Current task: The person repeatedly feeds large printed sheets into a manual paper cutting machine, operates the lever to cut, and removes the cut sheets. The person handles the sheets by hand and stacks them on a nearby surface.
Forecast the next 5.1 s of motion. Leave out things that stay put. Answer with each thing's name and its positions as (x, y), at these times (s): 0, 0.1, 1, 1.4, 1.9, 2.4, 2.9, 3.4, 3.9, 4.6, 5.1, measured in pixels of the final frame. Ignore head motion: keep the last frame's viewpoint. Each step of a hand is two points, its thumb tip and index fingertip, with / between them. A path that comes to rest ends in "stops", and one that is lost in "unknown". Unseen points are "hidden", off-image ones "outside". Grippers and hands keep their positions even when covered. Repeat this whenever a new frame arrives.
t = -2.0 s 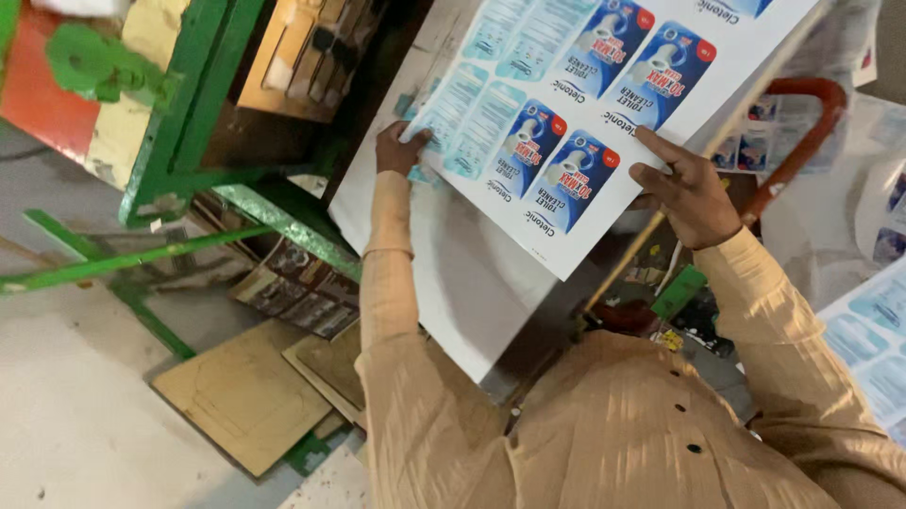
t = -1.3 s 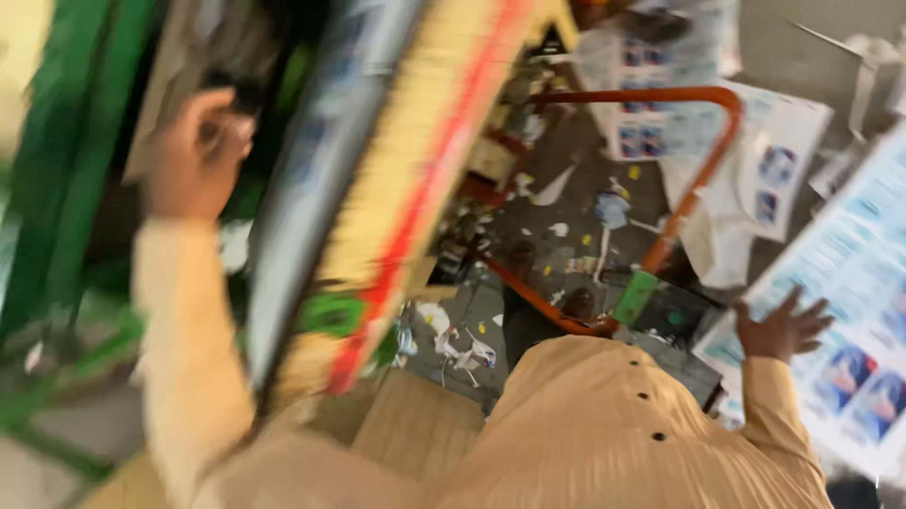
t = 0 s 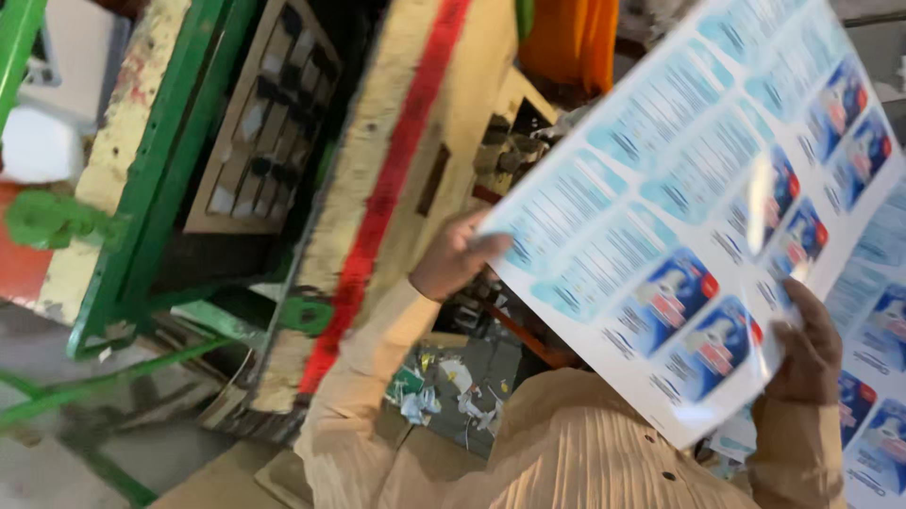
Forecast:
printed label sheet: (708, 198) (613, 151) (347, 173) (347, 173) (347, 173) (347, 173) (347, 173) hidden hidden hidden hidden
printed label sheet: (871, 353) (871, 353) (871, 353) (871, 353) outside (778, 199) (492, 160) (385, 142) stops
printed label sheet: hidden hidden hidden hidden hidden (888, 331) (888, 331) (888, 331) (888, 331) outside (641, 208)
left hand: (500, 244)/(515, 228) (410, 208)/(414, 197) (283, 186)/(265, 174) (474, 244)/(484, 227) (784, 398)/(790, 381) (533, 251)/(541, 226) (377, 234)/(360, 233) (277, 209)/(272, 194) (510, 252)/(522, 240) (770, 411)/(768, 400) (460, 250)/(460, 244)
right hand: (780, 327)/(787, 290) (711, 266)/(712, 224) (724, 288)/(780, 261) (707, 327)/(785, 309) (801, 347)/(812, 328) (804, 326)/(812, 295) (547, 204)/(539, 187) (748, 303)/(810, 276) (735, 343)/(795, 321) (768, 364)/(787, 338) (786, 277)/(789, 237)

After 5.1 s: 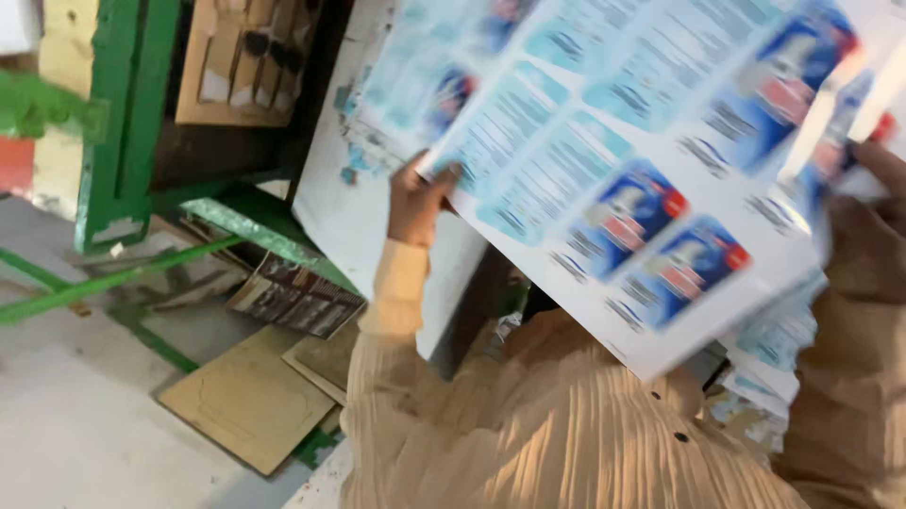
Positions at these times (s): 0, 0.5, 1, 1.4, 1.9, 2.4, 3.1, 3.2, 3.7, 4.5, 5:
printed label sheet: (665, 127) (418, 80) hidden hidden hidden outside hidden hidden hidden hidden hidden
printed label sheet: hidden outside outside outside outside outside (845, 304) (845, 304) (860, 291) (825, 119) (836, 133)
stack of printed label sheets: (905, 281) (905, 281) (905, 281) (905, 281) (905, 281) outside (666, 200) stops
left hand: (457, 169)/(458, 162) (321, 142)/(298, 140) (295, 123)/(285, 104) (623, 230)/(633, 224) (669, 271)/(689, 239) (747, 281)/(761, 251) (697, 180)/(689, 165) (678, 187)/(684, 165) (615, 221)/(629, 222) (514, 145)/(527, 124) (508, 180)/(501, 186)
right hand: (820, 215)/(838, 167) (540, 71)/(535, 35) (767, 247)/(896, 253) (726, 255)/(831, 253) (689, 255)/(756, 237) outside (737, 310)/(827, 345) (651, 261)/(709, 284) (657, 265)/(685, 277) (874, 295)/(883, 282) outside

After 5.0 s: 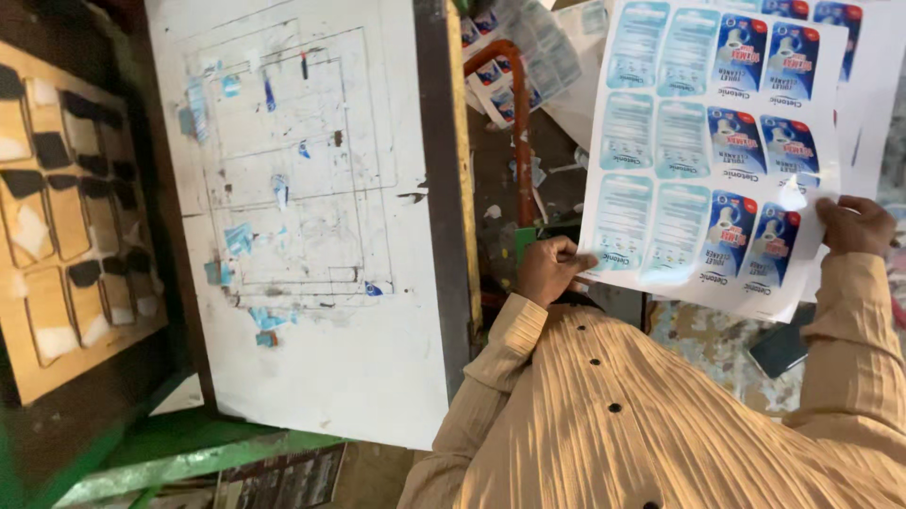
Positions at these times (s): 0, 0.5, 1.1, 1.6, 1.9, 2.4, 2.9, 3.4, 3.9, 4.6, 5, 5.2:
printed label sheet: (711, 148) (678, 176) (626, 182) (670, 164) (670, 194) (703, 187) (712, 186) (724, 151) (706, 160) (258, 152) (243, 174) (147, 203)
printed label sheet: hidden (545, 192) (464, 168) (298, 101) (321, 147) (342, 187) (198, 239) hidden hidden hidden hidden hidden
left hand: (593, 257)/(585, 261) (496, 210)/(485, 216) (369, 150)/(359, 142) outside unknown
right hand: (815, 192)/(830, 185) (773, 212)/(788, 213) (722, 221)/(733, 219) (721, 215)/(728, 208) (682, 176)/(691, 166) (707, 178)/(723, 165) (716, 171)/(741, 160) (776, 212)/(808, 204) (741, 229)/(767, 207) (348, 186)/(332, 161) (479, 164)/(471, 147) (557, 171)/(570, 150)

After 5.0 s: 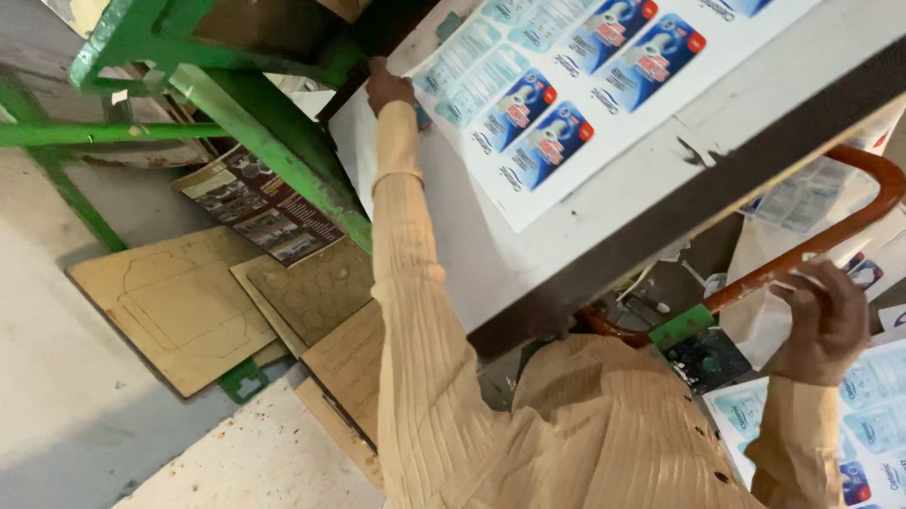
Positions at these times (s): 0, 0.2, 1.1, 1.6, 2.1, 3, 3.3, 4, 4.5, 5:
printed label sheet: (580, 64) (522, 16) (522, 16) (522, 16) (522, 16) hidden hidden hidden hidden hidden
printed label sheet: (864, 417) (864, 417) outside (895, 347) (664, 34) hidden hidden hidden outside hidden
printed label sheet: hidden hidden hidden hidden (894, 418) (894, 418) outside outside (670, 4) outside
left hand: (405, 73)/(375, 50) outside (736, 424)/(739, 409) (749, 284)/(770, 247) (464, 39)/(445, 26) (673, 236)/(693, 220) (764, 357)/(794, 297) (728, 113)/(746, 87) (482, 1)/outside outside
right hand: (797, 298)/(813, 282) (792, 341)/(828, 343) (781, 405)/(793, 402) (872, 448)/outside (734, 140)/(751, 86) (787, 372)/(834, 392) (821, 376)/(856, 386) outside (788, 73)/(803, 35) (847, 343)/(903, 355)

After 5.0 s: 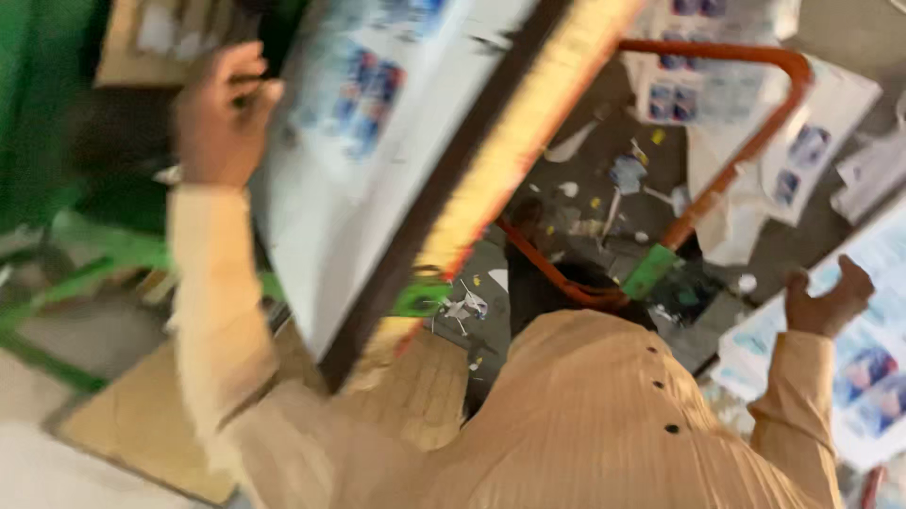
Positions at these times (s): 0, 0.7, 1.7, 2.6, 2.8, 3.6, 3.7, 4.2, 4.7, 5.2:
printed label sheet: (856, 346) (891, 344) (845, 324) outside (890, 293) (659, 99) (569, 13) outside outside outside
printed label sheet: hidden hidden hidden hidden (786, 329) (786, 329) (786, 329) (786, 329) (786, 329) (869, 328)
left hand: (277, 91)/(253, 53) (695, 324)/(698, 318) (710, 210)/(715, 205) (694, 308)/(700, 309) (661, 290)/(665, 285) (412, 129)/(423, 40) (216, 73)/outside (259, 57)/(234, 46) outside (505, 198)/(523, 176)
right hand: (790, 264)/(840, 258) (727, 322)/(755, 307) (667, 325)/(688, 326) (729, 369)/(752, 366) (652, 347)/(681, 326) (721, 204)/(735, 166) (719, 138)/(734, 85) (554, 46)/outside (744, 248)/(787, 239) (692, 311)/(707, 318)

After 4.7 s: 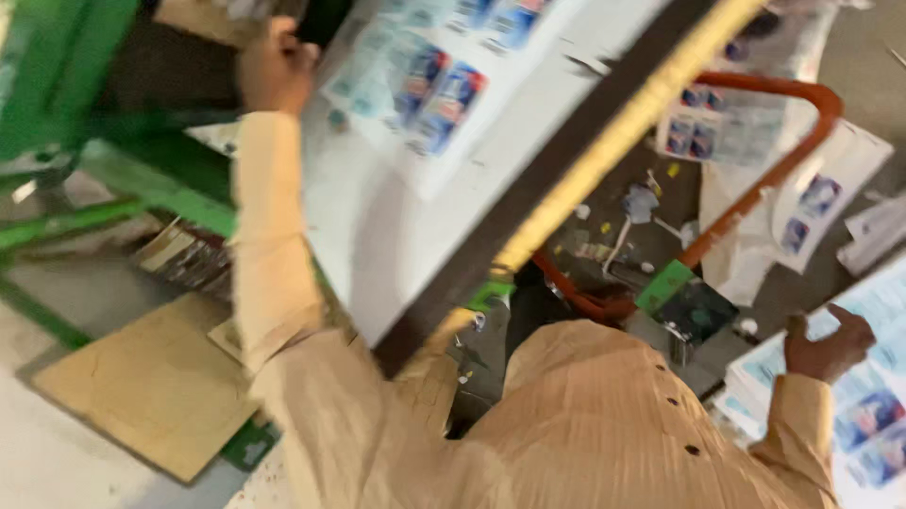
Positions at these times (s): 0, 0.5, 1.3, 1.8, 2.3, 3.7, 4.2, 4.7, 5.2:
printed label sheet: (856, 389) (897, 386) (821, 292) (544, 46) (461, 61) (461, 61) (461, 61) hidden hidden
printed label sheet: hidden hidden (832, 377) (832, 377) (832, 377) (789, 283) (520, 31) (454, 30) hidden
left hand: (320, 37)/(300, 10) (606, 238)/(613, 221) (702, 254)/(717, 230) (364, 39)/(356, 38) (311, 53)/(288, 34) (706, 237)/(726, 213) (350, 16)/(339, 11) (303, 15)/outside (553, 122)/(573, 101)
right hand: (784, 303)/(824, 300) (729, 355)/(742, 363) (799, 373)/(821, 350) (640, 98)/(653, 53) (738, 230)/(760, 214) (798, 374)/(813, 350) (625, 73)/(623, 32) (760, 217)/(773, 206) (711, 322)/(733, 331)

